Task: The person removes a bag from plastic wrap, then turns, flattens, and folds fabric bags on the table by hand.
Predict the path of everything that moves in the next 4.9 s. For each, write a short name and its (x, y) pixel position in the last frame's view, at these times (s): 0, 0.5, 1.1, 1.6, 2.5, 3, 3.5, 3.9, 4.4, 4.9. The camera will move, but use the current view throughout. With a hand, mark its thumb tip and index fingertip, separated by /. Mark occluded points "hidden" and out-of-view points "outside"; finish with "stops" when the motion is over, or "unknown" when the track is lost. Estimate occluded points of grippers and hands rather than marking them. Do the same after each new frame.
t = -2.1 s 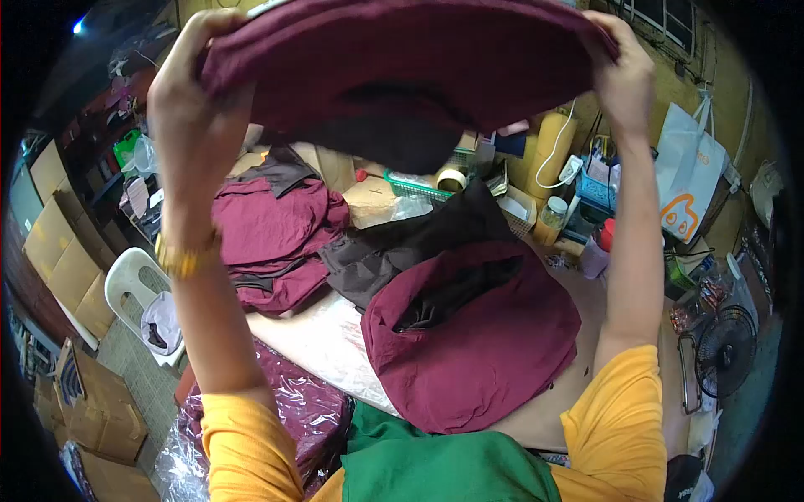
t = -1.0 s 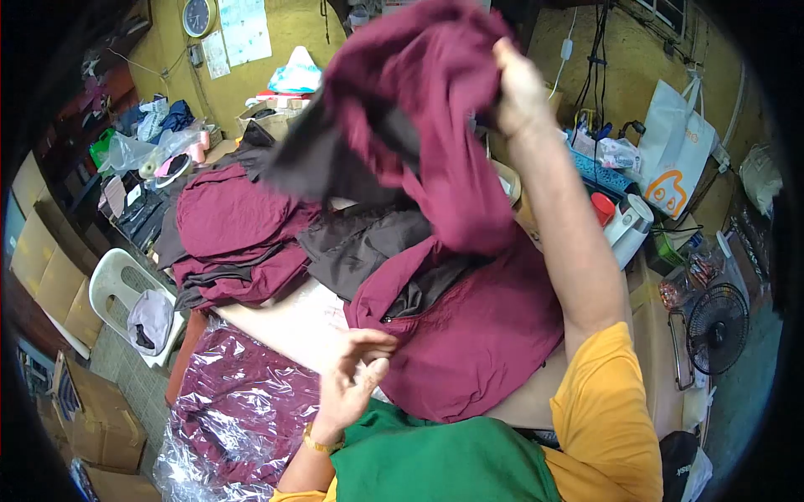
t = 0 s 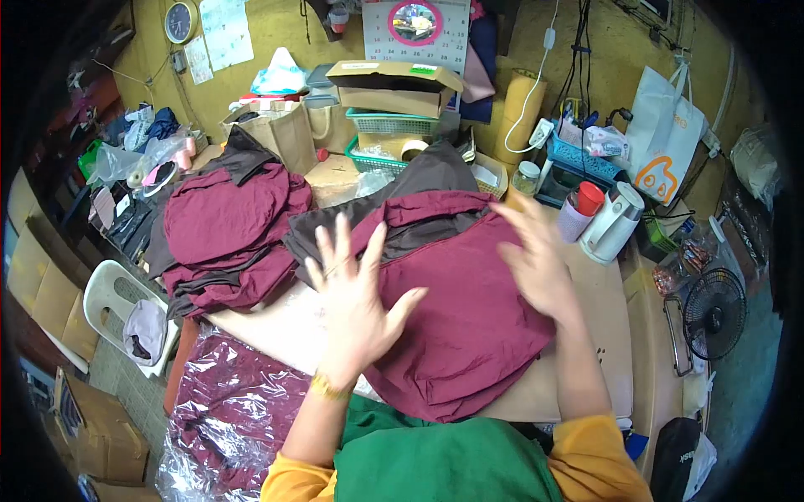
maroon fabric bag with dark lining: (226, 211) (226, 211) (211, 211) (245, 177) (301, 156) (417, 273) (428, 280) (431, 267) (423, 264) (440, 429)
left hand: (419, 291)/(379, 226) (382, 307)/(365, 269) (243, 178)/(237, 180) (147, 63)/(144, 60) (212, 5)/outside (522, 294)/(531, 290) (397, 231)/(387, 189) (405, 248)/(414, 239) (454, 296)/(504, 266) (472, 341)/(529, 295)
right hand: (497, 249)/(498, 210) (439, 260)/(445, 222) (419, 289)/(408, 256) (397, 242)/(381, 102) (412, 167)/(372, 177) (422, 407)/(409, 374) (432, 403)/(413, 365) (430, 397)/(412, 366) (421, 379)/(413, 368) (609, 410)/(633, 302)

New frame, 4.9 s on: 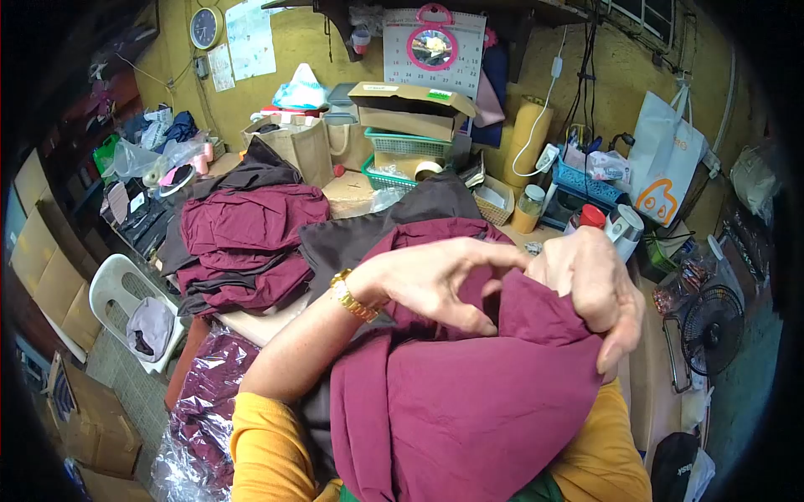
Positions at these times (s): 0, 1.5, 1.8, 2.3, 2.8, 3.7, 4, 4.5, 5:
maroon fabric bag with dark lining: (452, 395) (430, 291) (402, 288) stops
maroon fabric bag with dark lining: (249, 216) (249, 216) (249, 216) (236, 213) (267, 193) (438, 285) (452, 284) (445, 279) (414, 169)
left hand: (478, 334)/(528, 295) (399, 324)/(410, 294) (299, 265)/(305, 255) (285, 209)/(289, 199) (193, 204)/(194, 189) (449, 411)/(461, 395) (404, 254)/(394, 229) (412, 298)/(405, 267) (401, 354)/(413, 354)
right hand: (593, 375)/(612, 292) (469, 333)/(471, 290) (452, 363)/(434, 325) (335, 268)/(318, 206) (366, 138)/(344, 130) (565, 314)/(564, 294) (543, 314)/(540, 273) (450, 386)/(449, 332) (491, 82)/(469, 87)

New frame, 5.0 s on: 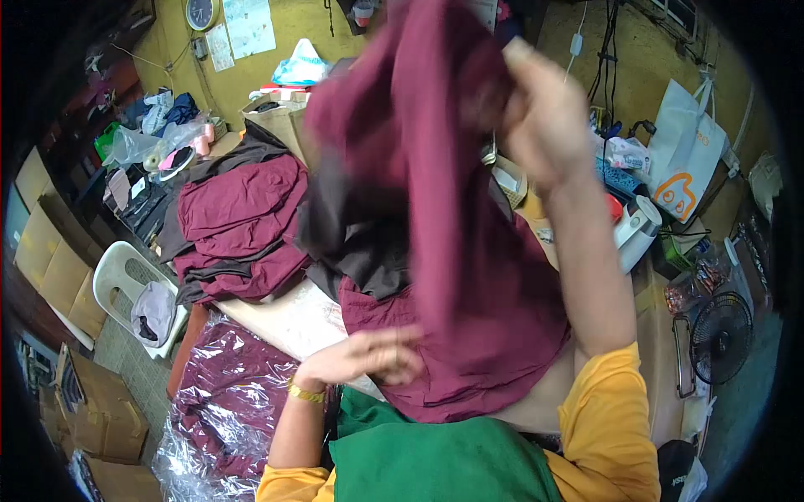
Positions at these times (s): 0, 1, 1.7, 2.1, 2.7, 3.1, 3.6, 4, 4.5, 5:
maroon fabric bag with dark lining: (408, 157) (447, 285) (442, 276) (451, 281) (445, 283) (423, 274) (425, 286) stops
maroon fabric bag with dark lining: (239, 203) (239, 203) (239, 203) (239, 203) (239, 203) (239, 203) (239, 203) (239, 196) (252, 215) (309, 232)
left hand: (397, 358)/(412, 354) (338, 286)/(325, 251) (376, 410)/(392, 348) (428, 388)/(424, 379) (433, 270)/(399, 228) (408, 292)/(379, 255) (446, 399)/(429, 333) (251, 222)/(241, 203) (274, 181)/(272, 174) (321, 154)/(334, 108)
right hand: (508, 50)/(481, 55) (578, 274)/(576, 237) (514, 269)/(527, 231) (545, 288)/(547, 255) (464, 217)/(471, 195) (459, 232)/(465, 211) (456, 382)/(461, 307) (459, 369)/(466, 323) (435, 359)/(424, 323) (305, 321)/(314, 270)

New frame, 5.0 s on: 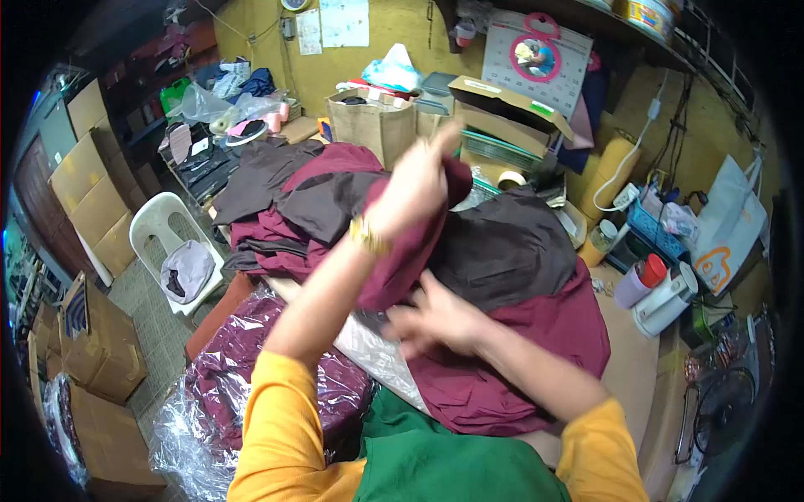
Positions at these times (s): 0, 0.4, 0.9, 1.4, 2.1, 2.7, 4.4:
maroon fabric bag with dark lining: (396, 232) (458, 98) (525, 290) (507, 318) (507, 318) (507, 318) hidden
maroon fabric bag with dark lining: (320, 169) (320, 169) (320, 169) (320, 169) (322, 201) (418, 116) (513, 328)
left hand: (435, 162)/(458, 124) (362, 70)/(293, 21) (465, 327)/(439, 278) (420, 352)/(423, 352) (358, 171)/(350, 177) (335, 121)/(336, 98) (232, 255)/(239, 248)
right hand: (390, 316)/(400, 269) (577, 133)/(543, 103) (633, 313)/(618, 290) (524, 404)/(529, 345) (504, 312)/(520, 232) (571, 54)/(546, 35) (545, 277)/(550, 234)

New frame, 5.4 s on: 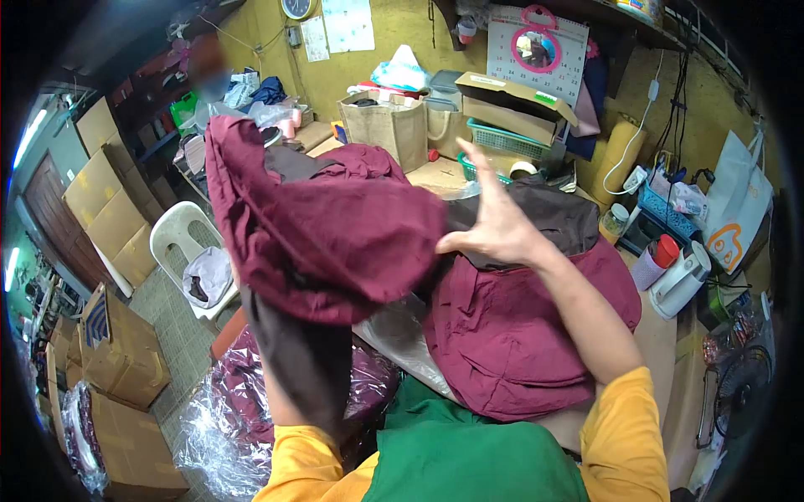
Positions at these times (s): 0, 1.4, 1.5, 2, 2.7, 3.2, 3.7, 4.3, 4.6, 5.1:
maroon fabric bag with dark lining: (320, 257) (384, 326) (386, 320) (406, 73) (521, 293) stops
maroon fabric bag with dark lining: hidden (300, 199) (300, 199) (300, 199) (300, 199) (300, 199) (309, 198) (423, 258) (417, 103) (446, 174)
left hand: (240, 236)/(255, 209) (309, 289)/(304, 275) (296, 289)/(291, 271) (191, 84)/(206, 76) (545, 341)/(537, 274) (402, 239)/(412, 229) (352, 178)/(352, 177) (338, 300)/(347, 296) (277, 114)/(276, 94) (311, 63)/(316, 59)
right hand: (436, 244)/(457, 147) (444, 300)/(419, 267) (455, 269)/(430, 250) (645, 67)/(627, 50) (588, 276)/(589, 228) (547, 285)/(546, 231) (532, 282)/(519, 219) (522, 286)/(502, 283) (533, 73)/(522, 75) (552, 87)/(538, 91)

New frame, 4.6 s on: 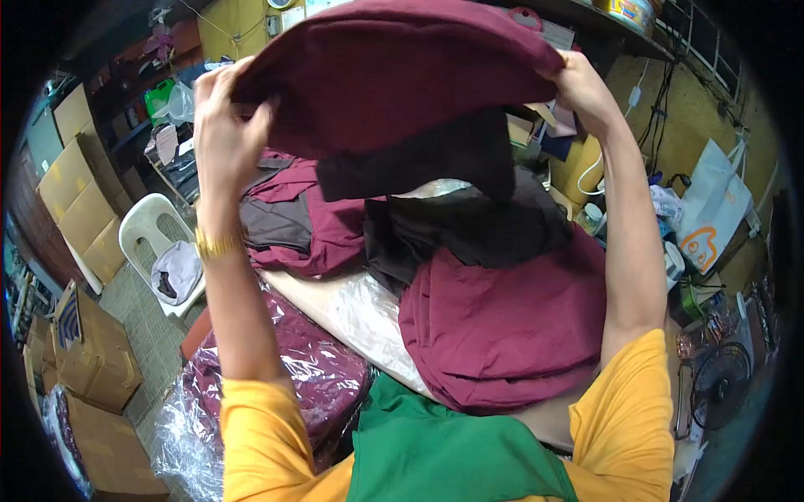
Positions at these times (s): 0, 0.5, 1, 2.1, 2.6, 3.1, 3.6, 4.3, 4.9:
maroon fabric bag with dark lining: (402, 94) (425, 168) (563, 167) (494, 289) (494, 289) (494, 289) (494, 289) hidden hidden
maroon fabric bag with dark lining: (287, 171) (287, 171) (287, 171) (287, 171) (289, 171) (352, 133) (529, 168) (536, 291) (597, 247)
left hand: (256, 99)/(257, 79) (294, 49)/(298, 46) (529, 275)/(535, 263) (370, 246)/(383, 236) (333, 173)/(331, 166) (288, 64)/(288, 36) (346, 268)/(342, 266) (511, 421)/(524, 414) (558, 180)/(557, 176)
right hand: (522, 72)/(510, 73) (538, 87)/(523, 89) (686, 136)/(664, 118) (554, 318)/(551, 277) (555, 330)/(553, 287) (421, 177)/(428, 125) (653, 161)/(657, 147) (556, 231)/(553, 221) (533, 373)/(563, 323)

